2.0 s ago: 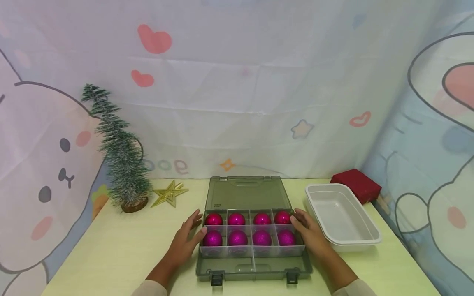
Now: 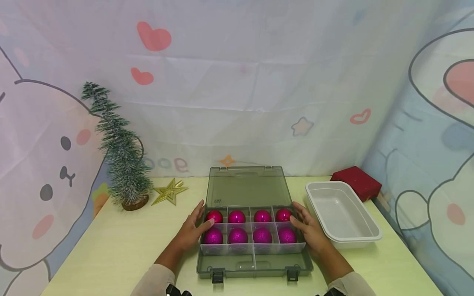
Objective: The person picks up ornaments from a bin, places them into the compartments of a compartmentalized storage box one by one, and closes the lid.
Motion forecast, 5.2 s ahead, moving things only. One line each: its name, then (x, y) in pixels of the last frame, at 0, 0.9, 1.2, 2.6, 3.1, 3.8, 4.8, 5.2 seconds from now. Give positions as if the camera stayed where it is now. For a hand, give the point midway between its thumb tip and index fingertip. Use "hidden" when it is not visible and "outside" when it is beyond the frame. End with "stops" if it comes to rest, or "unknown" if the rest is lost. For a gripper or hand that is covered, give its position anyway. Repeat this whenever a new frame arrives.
left hand: (208, 206) (208, 205) (208, 204) (200, 195) (199, 205) (205, 220) (212, 230) (214, 237)
right hand: (286, 206) (286, 206) (286, 205) (299, 196) (301, 203) (293, 218) (284, 236) (283, 238)

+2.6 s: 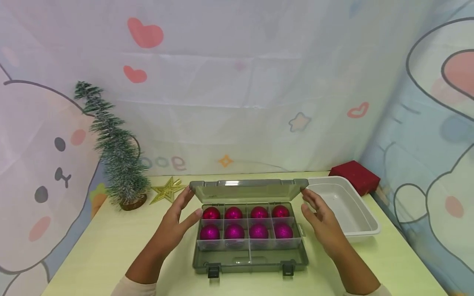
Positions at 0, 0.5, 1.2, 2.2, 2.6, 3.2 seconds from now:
gray compartment storage box with hinged lid: (249, 227) (249, 229) (250, 221) (249, 217) stops
left hand: (198, 194) (197, 204) (204, 218) (211, 228) (213, 235) (215, 232)
right hand: (297, 193) (300, 199) (292, 214) (283, 232) stops

